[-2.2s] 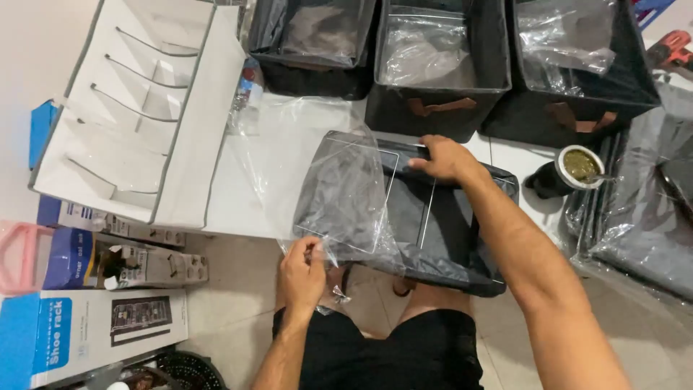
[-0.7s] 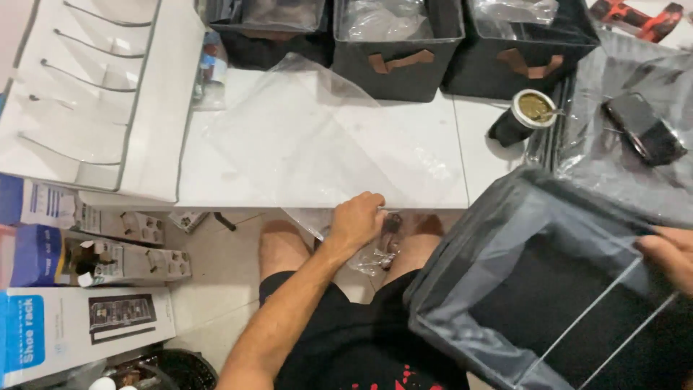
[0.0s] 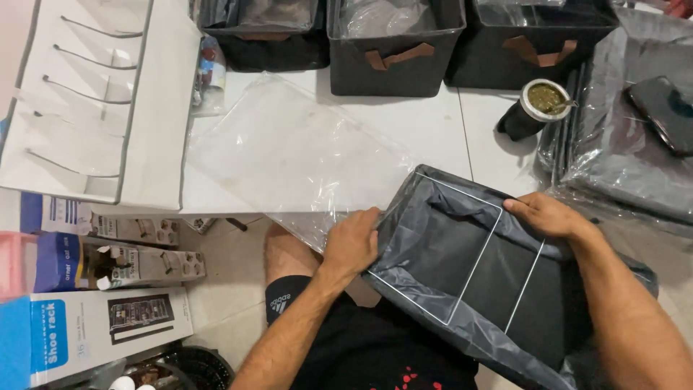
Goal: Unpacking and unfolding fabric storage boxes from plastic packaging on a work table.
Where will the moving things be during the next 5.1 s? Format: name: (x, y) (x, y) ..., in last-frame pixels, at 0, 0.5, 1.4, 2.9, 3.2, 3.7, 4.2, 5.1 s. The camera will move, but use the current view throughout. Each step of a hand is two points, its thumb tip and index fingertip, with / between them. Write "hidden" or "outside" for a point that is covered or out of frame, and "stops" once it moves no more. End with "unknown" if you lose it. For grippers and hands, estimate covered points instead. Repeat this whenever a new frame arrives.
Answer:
folded dark gray fabric storage box: (504, 282) (484, 272) (448, 284) (388, 243) (344, 216) (352, 250) (345, 237) (350, 238)
clear plastic bag: (298, 163) (299, 151) (283, 152) (273, 144) (292, 94) (319, 148) (331, 167) (335, 177)
left hand: (371, 232)/(377, 221) (355, 224)/(360, 219) (427, 179)/(421, 159) (248, 218)/(247, 208) (226, 148)/(242, 147) (259, 209)/(277, 209) (260, 258)/(275, 245) (297, 294)/(252, 273)
right hand: (504, 203)/(531, 212) (493, 194)/(520, 213) (462, 201)/(471, 224) (429, 177)/(436, 197) (415, 171)/(408, 190) (424, 137)/(391, 144) (416, 209)/(398, 221) (408, 268)/(421, 225)

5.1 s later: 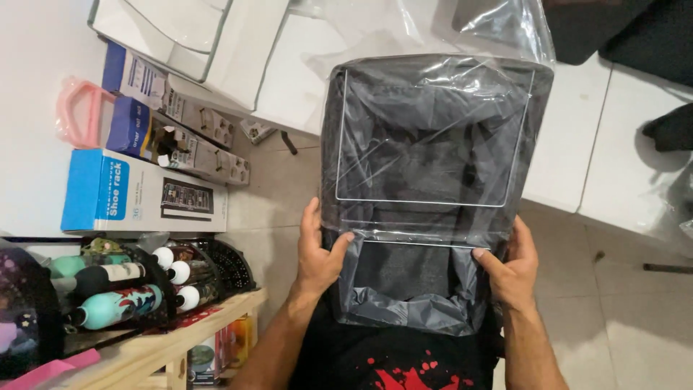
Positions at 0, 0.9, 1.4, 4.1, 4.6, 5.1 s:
folded dark gray fabric storage box: (424, 197) (394, 205) (403, 190) hidden outside outside
clear plastic bag: (433, 125) (389, 160) (400, 160) hidden outside outside
left hand: (351, 235)/(314, 199) (325, 289)/(327, 285) (320, 265)/(319, 245) unknown
right hand: (475, 249)/(508, 209) (459, 285)/(462, 273) (479, 318)/(495, 253) unknown

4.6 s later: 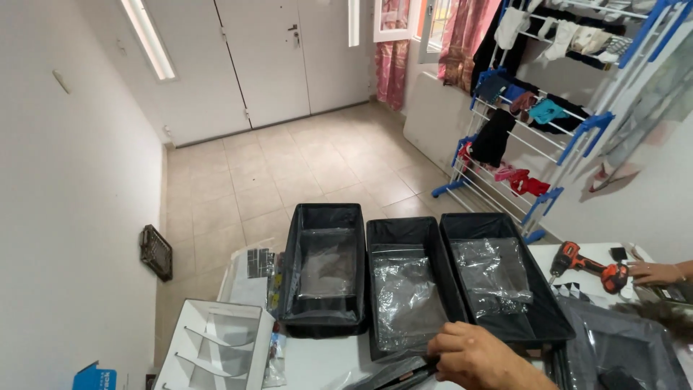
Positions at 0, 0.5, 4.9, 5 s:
folded dark gray fabric storage box: (395, 375) outside outside outside
clear plastic bag: (392, 372) (373, 386) outside outside
right hand: (429, 374)/(447, 373) (430, 388)/(453, 382) unknown

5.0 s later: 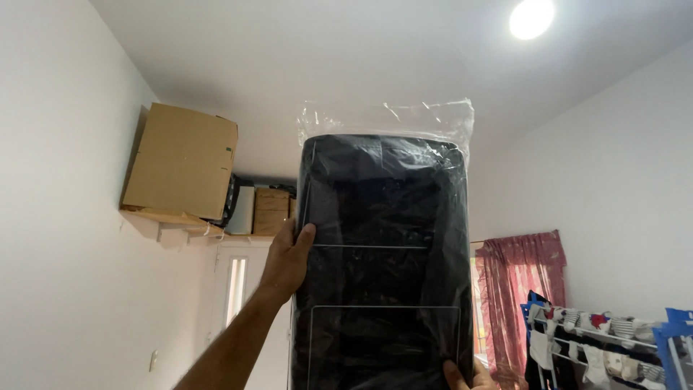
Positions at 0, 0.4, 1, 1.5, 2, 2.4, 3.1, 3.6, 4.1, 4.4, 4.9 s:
folded dark gray fabric storage box: (383, 273) (383, 273) (398, 291) (390, 317) (371, 327) (370, 324) (363, 345) (355, 356) (355, 360) (372, 364) (363, 384)
clear plastic bag: (384, 255) (382, 255) (400, 273) (389, 299) (370, 309) (370, 311) (363, 339) (355, 351) (355, 357) (372, 361) (363, 380)
left hand: (310, 225)/(315, 227) (308, 223)/(312, 226) (332, 242)/(323, 240) (331, 196)/(327, 196) (308, 226)/(313, 226) (305, 220)/(310, 216) (286, 239)/(286, 240) (280, 224)/(273, 235) (289, 245)/(280, 254) (288, 280)/(298, 277) (302, 282)/(303, 288)
right hand: (448, 363)/(452, 356) (449, 349)/(452, 340) (454, 209)/(461, 212) (462, 206)/(450, 216) (435, 215)/(431, 220) (441, 206)/(439, 207) (442, 231)/(442, 221) (435, 235)/(422, 235) (410, 256)/(416, 244) (416, 261)/(424, 246) (411, 278)/(432, 257)

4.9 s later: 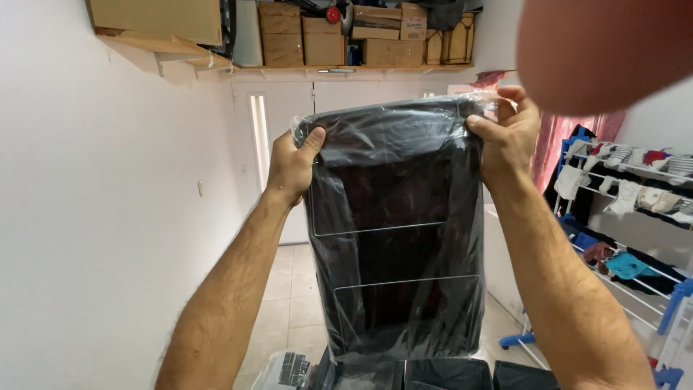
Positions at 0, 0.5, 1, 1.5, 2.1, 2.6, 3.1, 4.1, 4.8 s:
folded dark gray fabric storage box: (396, 233) (384, 303) outside outside outside outside outside hidden outside
clear plastic bag: (396, 230) (383, 300) outside outside outside outside outside hidden outside
left hand: (323, 126)/(325, 133) (326, 209)/(330, 212) unknown
right hand: (466, 119)/(502, 89) (456, 203)/(459, 214) unknown

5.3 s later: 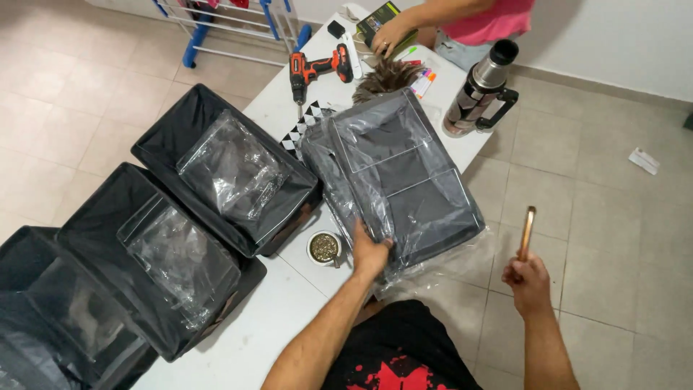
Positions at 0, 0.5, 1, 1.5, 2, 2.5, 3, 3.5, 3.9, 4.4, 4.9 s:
folded dark gray fabric storage box: (403, 182) (404, 178) (398, 176) (397, 173) (397, 173) (397, 173) (397, 173) (401, 174) (395, 178) (393, 184) (390, 176)
clear plastic bag: (406, 193) (408, 189) (400, 183) (396, 182) (401, 179) (401, 179) (401, 179) (404, 179) (397, 185) (396, 189) (393, 180)
black smartphone: (526, 238) (393, 236) (353, 254) (353, 260) (359, 271) (425, 264) (487, 173) (447, 150) stops
left hand: (394, 243)/(363, 220) (379, 239)/(377, 226) (333, 260)/(336, 247) (333, 265)/(337, 249) (338, 272)/(348, 258) (411, 268)/(414, 266) (399, 269)/(394, 257) (394, 250)/(397, 254) (388, 243)/(382, 248) (403, 256)/(390, 260) (399, 256)/(392, 265)
right hand: (514, 263)/(517, 258) (402, 276)/(411, 231) (457, 248)/(465, 249) (403, 269)/(404, 256) (386, 250)/(390, 237) (448, 247)/(424, 250) (495, 157)/(489, 170) (477, 178)/(466, 165) (470, 226)/(463, 195) (483, 223)/(466, 185) (470, 207)/(458, 181)

